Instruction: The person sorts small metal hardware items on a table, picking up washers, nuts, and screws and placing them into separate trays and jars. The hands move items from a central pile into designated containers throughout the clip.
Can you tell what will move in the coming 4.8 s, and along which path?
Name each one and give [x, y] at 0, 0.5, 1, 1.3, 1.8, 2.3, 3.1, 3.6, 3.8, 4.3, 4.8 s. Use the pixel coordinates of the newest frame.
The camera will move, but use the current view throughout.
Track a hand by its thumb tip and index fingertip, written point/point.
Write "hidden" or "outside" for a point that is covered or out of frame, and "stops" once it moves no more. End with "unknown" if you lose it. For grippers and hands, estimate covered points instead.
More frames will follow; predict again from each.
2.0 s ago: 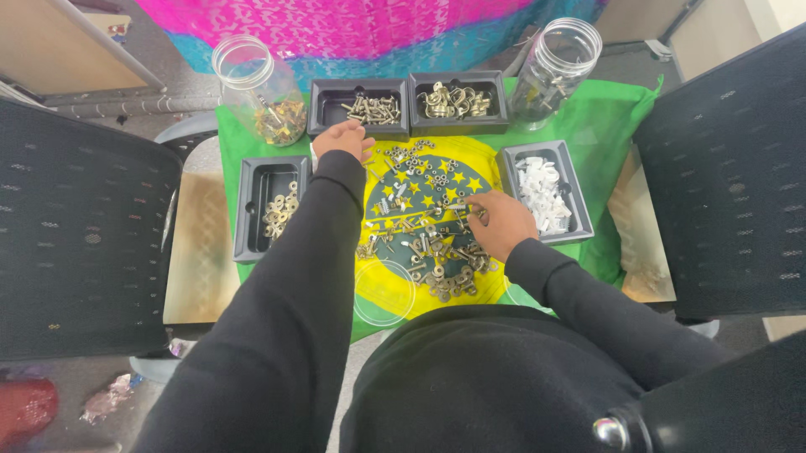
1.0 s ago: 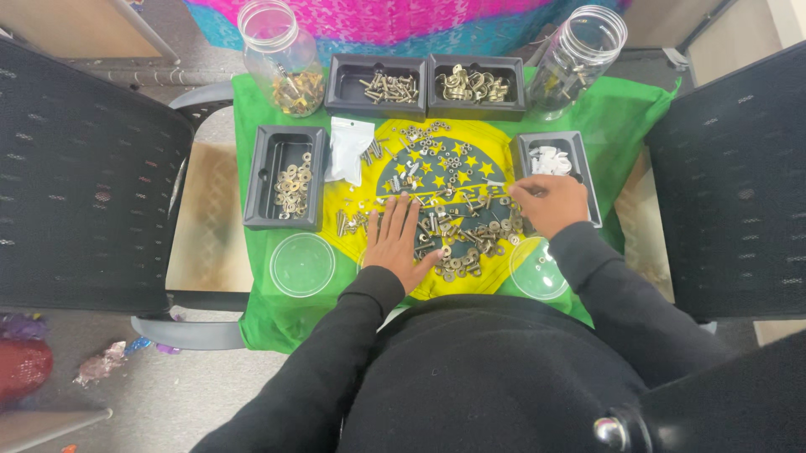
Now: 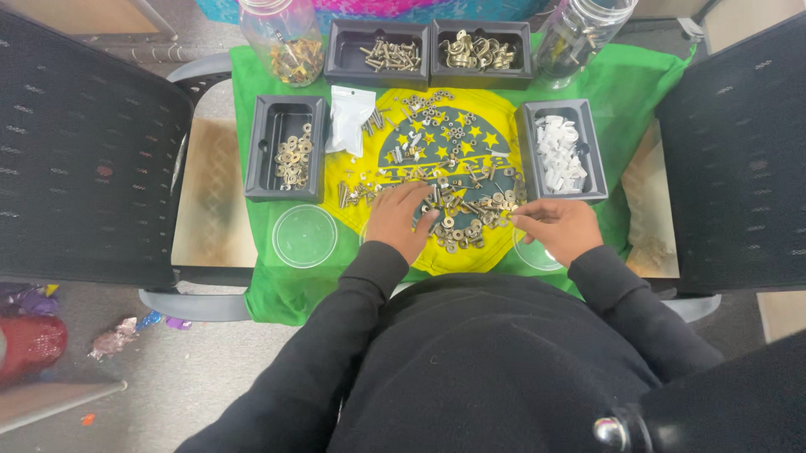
metal washer: hidden [446, 222] [292, 159] hidden hidden hidden hidden hidden hidden hidden hidden
metal washer: hidden hidden hidden hidden [436, 232] [406, 203] hidden hidden hidden hidden hidden
small brass fitting: hidden hidden hidden hidden hidden hidden hidden [399, 183] [391, 164] [270, 8] hidden
left hand: [436, 216]/[432, 189] [441, 215]/[436, 213] [298, 156]/[293, 159] [346, 168]/[336, 174] [438, 238]/[426, 235] [410, 205]/[402, 206] [341, 167]/[332, 162] [400, 186]/[396, 185] [392, 167]/[387, 167] [276, 6]/[273, 6] [289, 13]/[274, 7]
right hand: [516, 221]/[514, 215] [472, 228]/[466, 218] [471, 234]/[471, 224] [472, 234]/[472, 223] [475, 233]/[475, 224] [475, 231]/[473, 223] [474, 231]/[473, 223] [474, 232]/[475, 223] [474, 231]/[475, 222] stops

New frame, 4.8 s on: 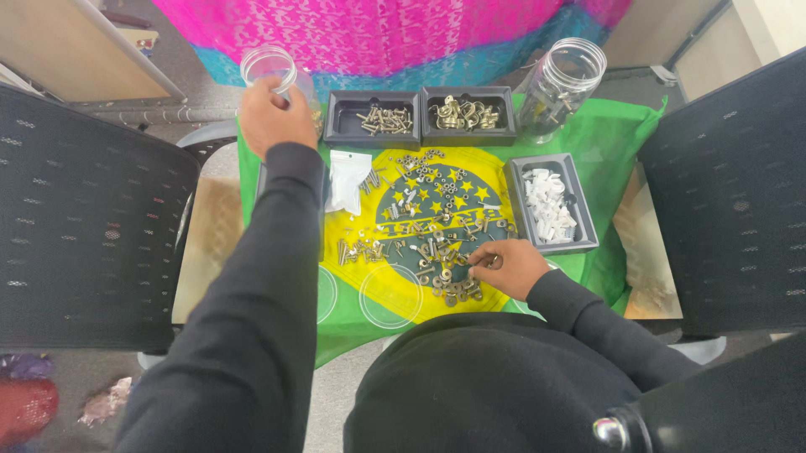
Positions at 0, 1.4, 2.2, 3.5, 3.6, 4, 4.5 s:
small brass fitting: hidden [403, 225] [286, 96] hidden hidden hidden hidden
metal screw: hidden hidden hidden [439, 215] [439, 213] [403, 153] hidden
left hand: [293, 90]/[279, 86] [401, 231]/[399, 225] [293, 92]/[289, 87] [440, 220]/[437, 214] [438, 216]/[437, 214] [404, 152]/[399, 156] [391, 142]/[384, 144]
right hand: [473, 273]/[472, 263] [472, 274]/[471, 263] [479, 269]/[478, 260] [477, 264]/[475, 255] [478, 264]/[476, 254] [480, 263]/[478, 253] [487, 250]/[485, 238]

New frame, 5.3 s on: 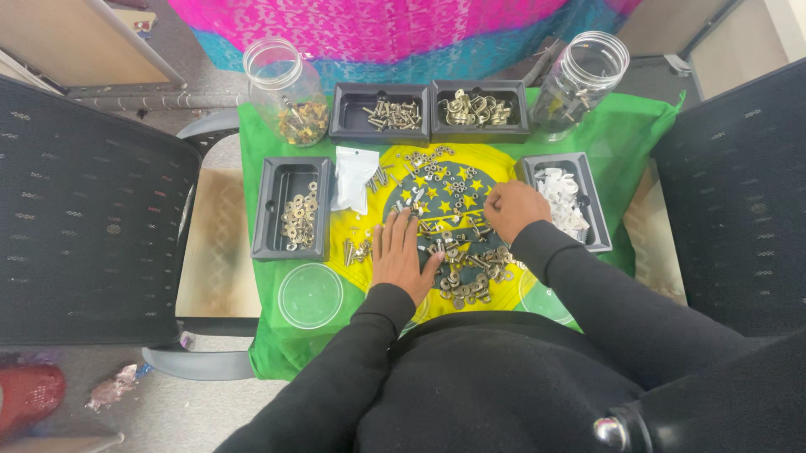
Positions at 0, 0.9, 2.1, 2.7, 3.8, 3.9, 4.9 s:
white plastic wall plug: [489, 201] [550, 206] [546, 200] [545, 208] hidden hidden hidden
right hand: [489, 207]/[494, 205] [533, 202]/[539, 194] [535, 192]/[536, 183] [533, 206]/[537, 196] [493, 235]/[487, 225] [492, 234]/[486, 225] [490, 223]/[491, 215]

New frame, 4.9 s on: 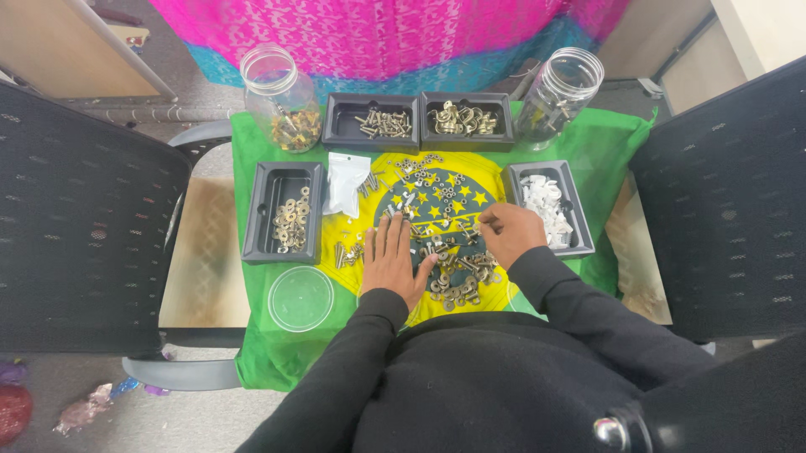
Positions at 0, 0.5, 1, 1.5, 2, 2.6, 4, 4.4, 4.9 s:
metal screw: [480, 224] [489, 209] [460, 218] [377, 127] hidden hidden hidden hidden hidden
left hand: [434, 257]/[402, 220] [434, 256]/[405, 222] [454, 223]/[452, 219] [383, 128]/[379, 133] [404, 192]/[397, 175] [430, 265]/[400, 228] [424, 260]/[409, 232] [424, 256]/[419, 254] [421, 260]/[419, 256]
right hand: [483, 226]/[483, 218] [488, 215]/[493, 202] [468, 225]/[467, 205] [472, 228]/[471, 212] [468, 234]/[468, 214] [469, 237]/[476, 236] [453, 260]/[451, 237] [451, 259]/[452, 247] [454, 255]/[459, 248]

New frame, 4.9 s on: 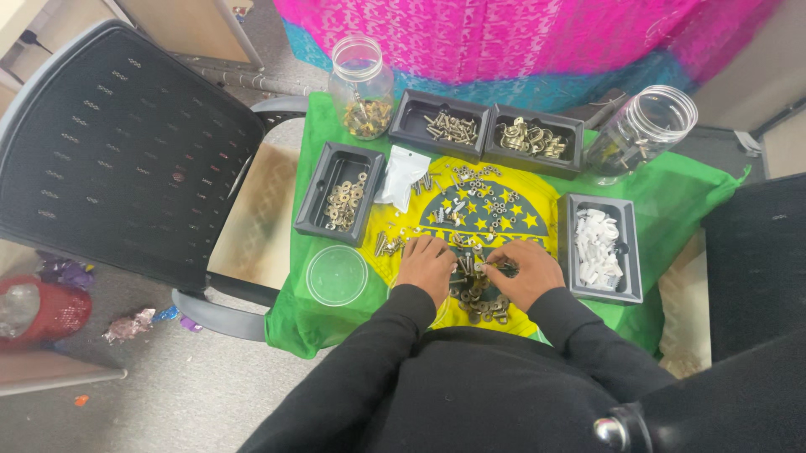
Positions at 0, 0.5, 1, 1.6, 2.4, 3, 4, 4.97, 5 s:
metal screw: [484, 264] [495, 260] [496, 250] [461, 160] hidden hidden hidden hidden hidden
small metal fastener: hidden hidden hidden hidden hidden [490, 260] [508, 237] [472, 196] [472, 196]
left hand: [453, 266]/[453, 262] [449, 269]/[454, 263] [490, 266]/[496, 238] [462, 157]/[453, 161] [487, 277]/[494, 244] [476, 266]/[478, 260] [501, 242]/[499, 236] [471, 200]/[469, 192] [475, 212]/[474, 204]
right hand: [487, 270]/[494, 264] [499, 264]/[508, 262] [502, 257]/[507, 255] [507, 258]/[507, 253] [500, 278]/[497, 254] [499, 271]/[501, 262] [519, 241]/[522, 232] [517, 253]/[519, 245] [517, 254]/[519, 245]

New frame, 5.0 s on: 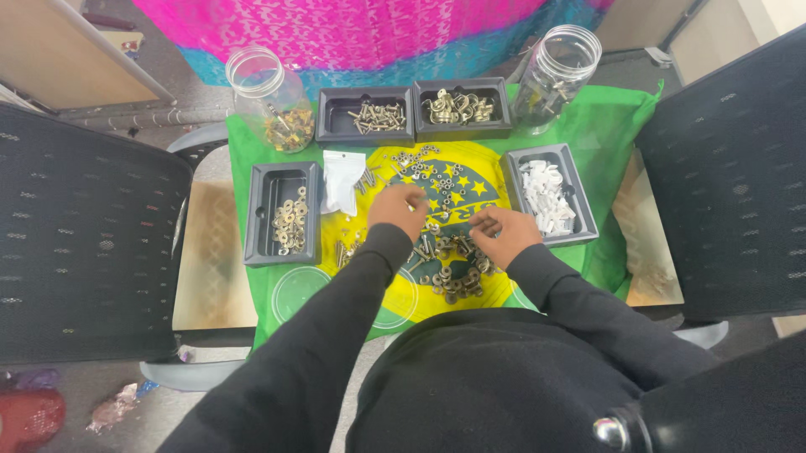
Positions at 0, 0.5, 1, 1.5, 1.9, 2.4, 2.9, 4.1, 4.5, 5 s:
white plastic wall plug: hidden hidden hidden [430, 223] [465, 224] [507, 204] [551, 209] hidden hidden hidden
white plastic wall plug: hidden hidden hidden hidden hidden hidden hidden [458, 229] [556, 210] hidden
left hand: [425, 203]/[421, 195] [435, 230]/[432, 226] [430, 226]/[431, 222] [432, 229]/[428, 220] [462, 229]/[459, 225] [433, 235]/[429, 226] [423, 226]/[423, 226] [457, 232]/[453, 222] [432, 246]/[428, 235] [440, 251]/[437, 239]
right hand: [474, 234]/[474, 225] [475, 238]/[475, 227] [475, 241]/[473, 230] [474, 242]/[470, 230] [467, 237]/[463, 217] [505, 208]/[510, 200] [538, 210]/[543, 199] [475, 235]/[478, 229] [539, 209]/[547, 200] [469, 255]/[474, 242]

